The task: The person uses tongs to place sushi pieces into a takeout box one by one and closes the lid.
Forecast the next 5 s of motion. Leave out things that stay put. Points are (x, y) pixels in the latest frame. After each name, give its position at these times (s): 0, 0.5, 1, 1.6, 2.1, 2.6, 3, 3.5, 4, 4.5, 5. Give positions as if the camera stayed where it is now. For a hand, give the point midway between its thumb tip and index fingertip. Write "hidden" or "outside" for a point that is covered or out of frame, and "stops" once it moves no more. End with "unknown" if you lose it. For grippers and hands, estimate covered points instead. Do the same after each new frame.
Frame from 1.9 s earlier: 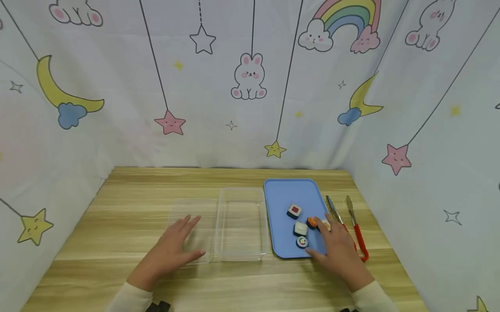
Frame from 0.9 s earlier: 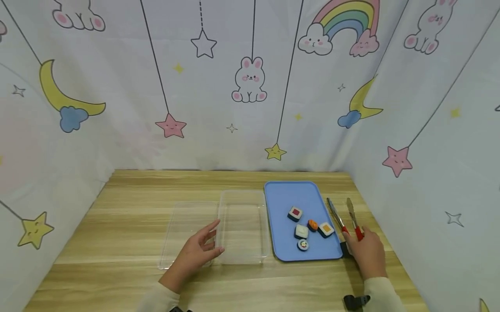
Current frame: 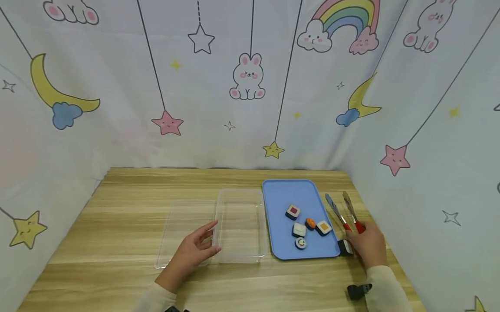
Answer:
red-handled metal tongs: (349, 223) (347, 230) (342, 236) (341, 233) (342, 229) (321, 209) (278, 200) (254, 201) (251, 202) (271, 193) (315, 212)
orange roe-topped sushi: (310, 224) (310, 224) (310, 224) (311, 222) (310, 215) (286, 200) (247, 198) (228, 202) (227, 208) stops
right hand: (347, 226) (346, 232) (342, 240) (343, 237) (344, 233) (323, 215) (282, 205) (258, 203) (256, 202) (273, 197) (316, 215)

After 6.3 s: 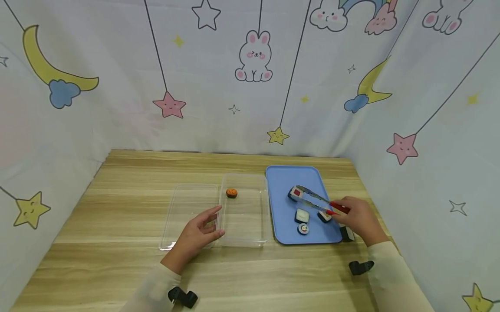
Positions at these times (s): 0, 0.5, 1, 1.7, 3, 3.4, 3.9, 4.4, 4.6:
red-handled metal tongs: (324, 205) (319, 192) (290, 187) (265, 190) (340, 199) (356, 223) (356, 224) (353, 218) (349, 210)
square sushi with red center: (296, 193) (288, 181) (259, 183) (244, 195) stops
square sushi with orange center: (325, 215) (325, 215) (325, 215) (325, 215) (325, 215) (325, 215) (326, 215) (323, 208) (318, 199)
right hand: (326, 209) (321, 196) (294, 191) (271, 191) (341, 203) (358, 227) (358, 229) (356, 222) (352, 215)

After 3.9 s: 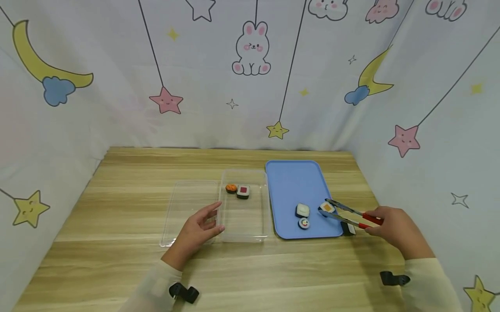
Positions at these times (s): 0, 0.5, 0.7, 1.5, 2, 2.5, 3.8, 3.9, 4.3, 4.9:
red-handled metal tongs: (356, 218) (354, 212) (349, 204) (286, 185) (259, 194) (254, 195) (332, 218) (332, 218) (332, 219) (331, 212)
square sushi with orange center: (327, 209) (324, 202) (318, 193) (255, 183) (233, 200) stops
right hand: (359, 222) (356, 216) (353, 208) (290, 188) (264, 194) (259, 196) (335, 222) (335, 223) (336, 223) (336, 217)

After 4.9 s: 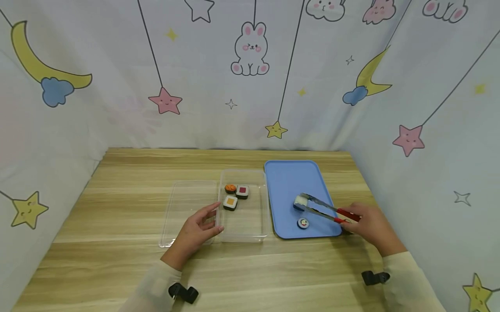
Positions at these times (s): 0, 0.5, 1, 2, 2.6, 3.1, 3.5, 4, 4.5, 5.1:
red-handled metal tongs: (330, 211) (320, 197) (289, 192) (266, 196) (306, 188) (331, 226) (332, 230) (331, 219) (307, 197) (262, 204)
square sushi with pale center: (301, 203) (288, 189) (257, 189) (245, 203) stops
round smiley-face sushi: (303, 224) (303, 224) (303, 224) (303, 224) (303, 224) (303, 224) (303, 222) (300, 209) (275, 190) (233, 207)
right hand: (334, 216) (323, 202) (294, 196) (272, 197) (312, 193) (334, 230) (337, 235) (334, 224) (312, 202) (267, 205)

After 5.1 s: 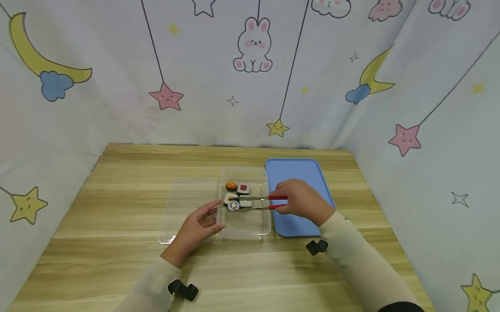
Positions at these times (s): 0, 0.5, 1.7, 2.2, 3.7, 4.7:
red-handled metal tongs: (263, 203) (251, 206) (386, 238) (384, 244) (387, 236) (289, 204)
square sushi with orange center: (347, 225) (347, 225) (347, 225) (347, 225) (350, 214) (251, 208)
right hand: (268, 204) (260, 205) (389, 243) (386, 249) (390, 244) (297, 207)

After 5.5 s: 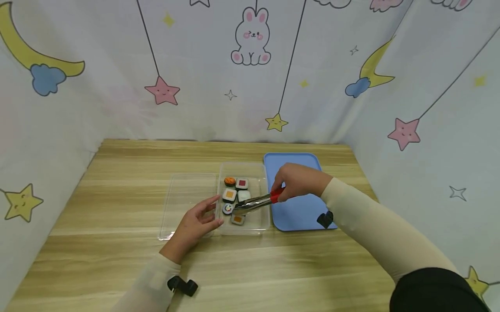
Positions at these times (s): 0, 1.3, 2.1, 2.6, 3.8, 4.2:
red-handled metal tongs: (261, 201) (352, 193) (349, 202) stops
square sushi with orange center: (238, 218) (243, 209) stops
left hand: (219, 207) (219, 207) (220, 207) (179, 189) (173, 192) (162, 187)
right hand: (271, 197) (345, 198) (345, 204) (283, 200) (183, 213) (178, 210)

